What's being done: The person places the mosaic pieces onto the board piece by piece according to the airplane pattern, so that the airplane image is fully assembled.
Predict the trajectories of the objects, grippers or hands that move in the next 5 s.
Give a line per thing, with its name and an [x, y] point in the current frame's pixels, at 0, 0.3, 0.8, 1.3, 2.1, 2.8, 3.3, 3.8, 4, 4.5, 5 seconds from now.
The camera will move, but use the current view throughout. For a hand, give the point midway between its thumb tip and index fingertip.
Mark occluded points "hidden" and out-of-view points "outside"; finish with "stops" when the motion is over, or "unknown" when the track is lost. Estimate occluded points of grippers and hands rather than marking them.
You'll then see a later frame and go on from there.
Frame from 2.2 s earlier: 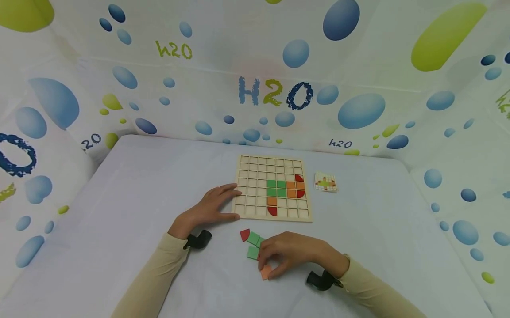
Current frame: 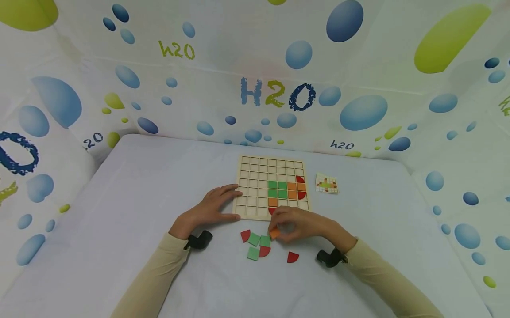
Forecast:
orange square tile: [275, 233] [274, 227] [279, 206] [280, 196] [278, 185] [275, 177] stops
right hand: [268, 236] [268, 230] [272, 209] [272, 199] [271, 186] [269, 180] [267, 178] [267, 179] [268, 179] [266, 183] [259, 194]

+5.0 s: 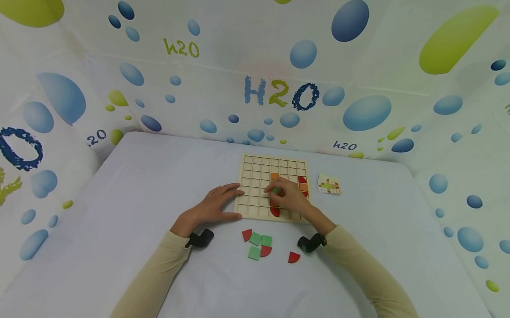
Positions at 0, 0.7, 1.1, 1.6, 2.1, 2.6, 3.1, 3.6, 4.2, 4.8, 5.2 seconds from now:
red quarter-circle tile: [247, 235] [247, 235] [247, 235] [247, 237] [248, 238] [254, 235] [257, 233] [263, 232] [264, 232] [267, 223] [271, 211]
right hand: [262, 193] [248, 213] [242, 231] [241, 240] [240, 238] [249, 233] [250, 238] [254, 236] [257, 234] [260, 225] [264, 212]

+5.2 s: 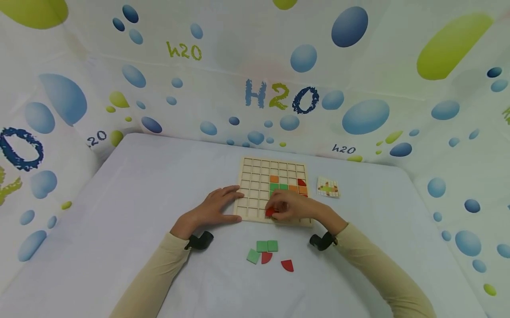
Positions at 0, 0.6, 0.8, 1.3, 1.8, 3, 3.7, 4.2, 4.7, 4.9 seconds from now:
red quarter-circle tile: [270, 213] [274, 197] [276, 193] [277, 185] [275, 180] [274, 173] stops
right hand: [263, 214] [269, 199] [270, 195] [272, 187] [271, 180] [268, 173] [270, 177] [271, 180] [271, 187] [271, 191]

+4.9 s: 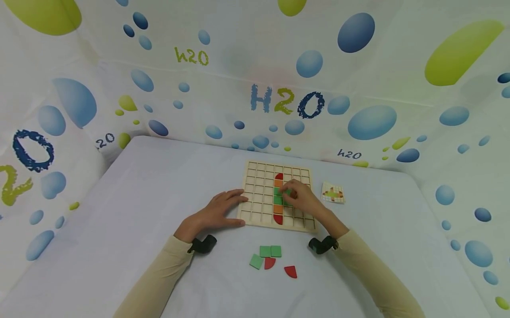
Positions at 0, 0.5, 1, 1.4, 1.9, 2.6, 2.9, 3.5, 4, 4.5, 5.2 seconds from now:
green square tile: [276, 251] [276, 251] [276, 251] [276, 251] [276, 251] [276, 250] [277, 249] [275, 241] [274, 233] [272, 221] [272, 207]
right hand: [275, 194] [270, 207] [267, 218] [265, 230] [266, 247] [270, 252] [271, 251] [269, 244] [268, 236] [266, 223] [266, 208]

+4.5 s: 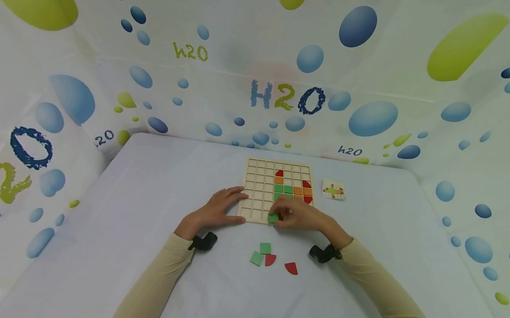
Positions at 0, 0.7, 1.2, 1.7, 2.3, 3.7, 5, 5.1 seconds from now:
green square tile: [273, 218] [272, 204] [270, 198] stops
right hand: [266, 220] [266, 205] [264, 200] [263, 200] [264, 203] [261, 241] [262, 252] [262, 251]

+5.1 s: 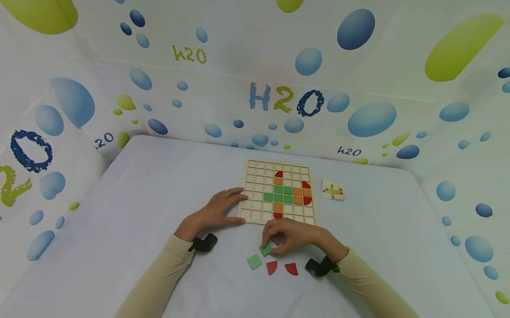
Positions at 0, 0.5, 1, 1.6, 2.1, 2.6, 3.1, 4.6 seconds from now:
green square tile: [266, 249] [268, 240] [270, 228] [270, 216] [272, 207] [274, 195] [271, 188] [269, 188]
right hand: [261, 252] [263, 242] [266, 230] [267, 218] [268, 210] [269, 199] [267, 192] [264, 197]

